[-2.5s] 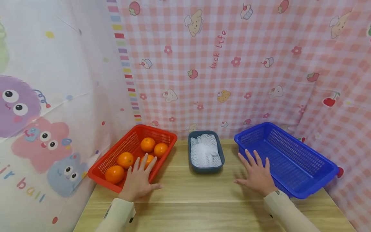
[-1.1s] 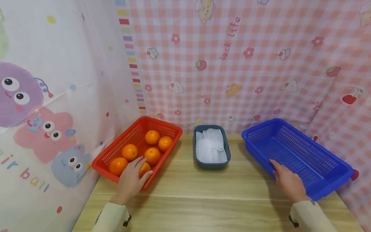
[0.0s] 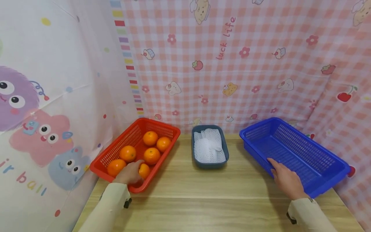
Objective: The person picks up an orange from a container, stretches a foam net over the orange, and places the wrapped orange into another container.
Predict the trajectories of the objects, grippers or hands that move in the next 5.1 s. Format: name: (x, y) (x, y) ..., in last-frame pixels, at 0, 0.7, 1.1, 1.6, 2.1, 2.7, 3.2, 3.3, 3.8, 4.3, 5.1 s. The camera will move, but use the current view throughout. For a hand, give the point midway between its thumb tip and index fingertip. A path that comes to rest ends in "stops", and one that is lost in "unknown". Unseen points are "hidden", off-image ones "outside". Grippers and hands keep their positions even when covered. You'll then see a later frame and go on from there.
orange: (143, 171) (147, 156) (163, 152) (179, 157) (185, 166) (187, 168) (187, 169) stops
left hand: (145, 168) (151, 153) (165, 150) (180, 154) (186, 162) (187, 165) (186, 160) (183, 158) (167, 159) (164, 162) (163, 161)
right hand: (265, 162) (265, 162) (265, 162) (265, 162) (265, 162) (265, 162) (265, 161) (265, 161) (264, 162) (264, 162) (216, 142)

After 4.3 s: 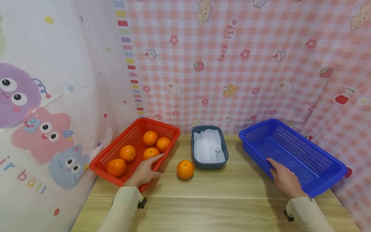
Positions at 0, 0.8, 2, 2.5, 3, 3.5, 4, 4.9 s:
white foam net: (205, 150) (205, 150) (201, 147) (205, 151) (206, 167) (200, 173) stops
left hand: (164, 162) (163, 161) (163, 162) (163, 162) (164, 160) (190, 161) (196, 163) (198, 167)
right hand: (264, 162) (216, 143) (205, 144) (210, 150) (211, 166) (206, 170) (203, 172) (201, 168)

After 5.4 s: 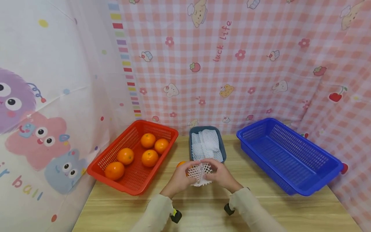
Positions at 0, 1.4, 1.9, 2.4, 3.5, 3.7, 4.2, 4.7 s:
orange: (181, 167) (185, 169) (184, 167) (189, 157) (194, 169) stops
white foam net: (200, 174) (207, 177) (208, 179) (204, 176) (199, 177) (198, 174) (195, 164) (194, 163)
left hand: (198, 168) (187, 162) (185, 164) (190, 155) (195, 162) (191, 160) (192, 161) (191, 158)
right hand: (200, 166) (205, 170) (206, 171) (201, 168) (203, 165) (202, 163) stops

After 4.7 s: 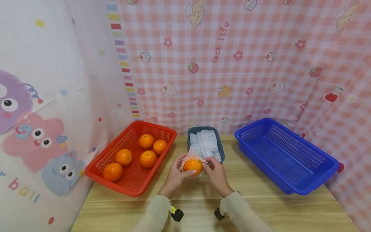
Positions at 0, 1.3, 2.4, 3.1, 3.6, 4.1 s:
orange: (193, 167) (190, 168) (197, 170) (203, 169) (233, 150) (260, 137)
white foam net: (193, 164) (190, 168) (195, 170) (202, 169) (232, 150) (258, 137)
left hand: (190, 159) (186, 163) (176, 157) (160, 163) stops
right hand: (200, 160) (190, 169) (193, 167) (199, 166) (229, 149) (255, 135)

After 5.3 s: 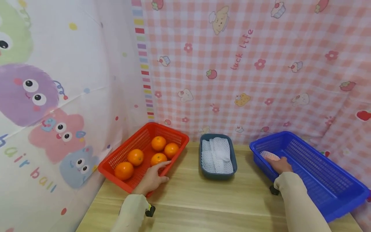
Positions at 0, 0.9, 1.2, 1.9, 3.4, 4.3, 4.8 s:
orange: (158, 160) (158, 160) (158, 160) (159, 162) (175, 149) (193, 164) (193, 174)
left hand: (170, 167) (171, 166) (168, 161) (161, 147) (178, 145) (195, 161) (195, 171)
right hand: (270, 155) (261, 164) stops

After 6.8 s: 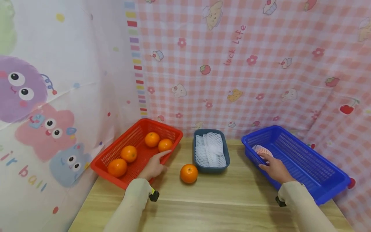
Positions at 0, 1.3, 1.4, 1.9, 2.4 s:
white foam net: (214, 144) (214, 143) (213, 142) (216, 144) (222, 162)
right hand: (254, 157) (216, 149) (217, 146) (224, 141) (225, 154)

